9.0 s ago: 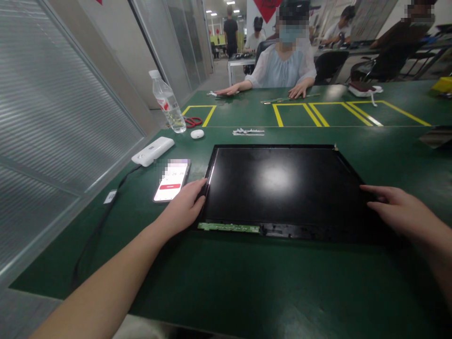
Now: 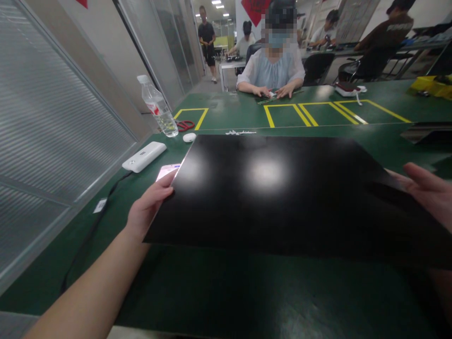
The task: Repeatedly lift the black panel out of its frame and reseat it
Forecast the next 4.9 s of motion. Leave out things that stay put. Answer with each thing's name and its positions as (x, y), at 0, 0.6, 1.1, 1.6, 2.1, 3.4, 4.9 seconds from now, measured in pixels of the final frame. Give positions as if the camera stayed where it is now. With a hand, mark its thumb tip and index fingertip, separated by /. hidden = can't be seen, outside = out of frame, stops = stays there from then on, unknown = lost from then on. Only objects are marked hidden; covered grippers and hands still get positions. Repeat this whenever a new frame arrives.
black display panel: (281, 185) (255, 172) (265, 177) (270, 179) stops
left hand: (176, 186)/(190, 167) (174, 178)/(176, 162) (189, 186)/(189, 169) (198, 186)/(198, 170) (200, 186)/(201, 171) (202, 188)/(204, 174) (202, 195)/(204, 177)

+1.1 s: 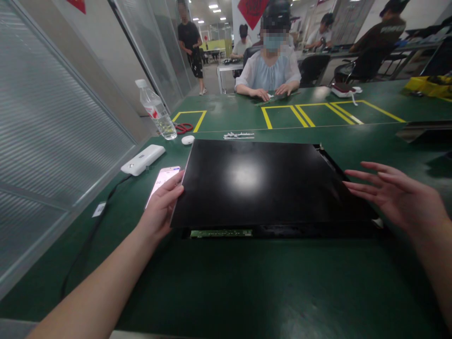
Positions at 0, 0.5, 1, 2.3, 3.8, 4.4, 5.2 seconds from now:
black display panel: (263, 178) (268, 180) (270, 181) (270, 179) (271, 181) stops
left hand: (188, 188)/(188, 172) (197, 188)/(196, 173) (199, 188)/(200, 174) (200, 190)/(203, 177) (201, 198)/(203, 179) (203, 194)/(205, 179) (202, 199)/(204, 185)
right hand: (375, 175)/(364, 166) (375, 177)/(368, 170) (371, 180)/(364, 172) (367, 183)/(362, 174) (348, 193)/(346, 191) stops

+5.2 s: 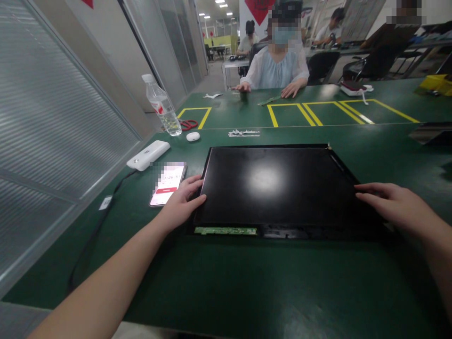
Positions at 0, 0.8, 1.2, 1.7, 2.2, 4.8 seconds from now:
left hand: (206, 196)/(208, 182) (206, 196)/(212, 185) (206, 197)/(212, 185) (206, 197)/(211, 185) (211, 224)/(215, 190) (203, 196)/(205, 188)
right hand: (356, 194)/(353, 193) (363, 198)/(354, 191) stops

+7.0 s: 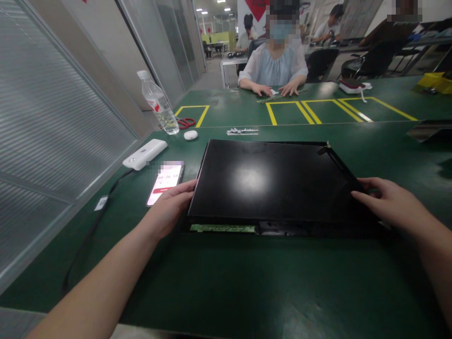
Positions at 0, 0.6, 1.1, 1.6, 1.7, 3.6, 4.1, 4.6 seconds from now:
black display panel: (273, 179) (273, 179) (271, 177) (279, 169) (283, 167) hidden (414, 157) (415, 157)
left hand: (202, 195)/(206, 182) (204, 194)/(204, 180) (200, 193)/(201, 177) (199, 194)/(198, 173) (199, 194)/(197, 173) (214, 213)/(224, 204) (216, 232)/(226, 208) (215, 237)/(227, 207)
right hand: (351, 193)/(354, 185) (351, 192)/(354, 185) (350, 190)/(357, 176) (361, 181)/(360, 178) (369, 181)/(368, 177) unknown

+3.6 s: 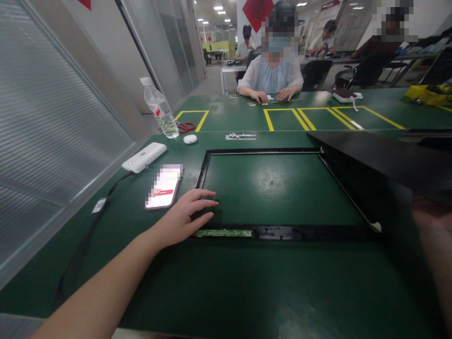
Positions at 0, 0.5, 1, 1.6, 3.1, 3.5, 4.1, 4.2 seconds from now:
black display panel: hidden (400, 163) (401, 163) hidden hidden (306, 182) (280, 188) (271, 185)
left hand: (212, 215)/(222, 207) (214, 235)/(224, 211) (213, 240)/(225, 210) (213, 241)/(224, 207) (193, 187)/(207, 181) (188, 183)/(208, 179) (197, 193)/(205, 179) (196, 192)/(201, 178)

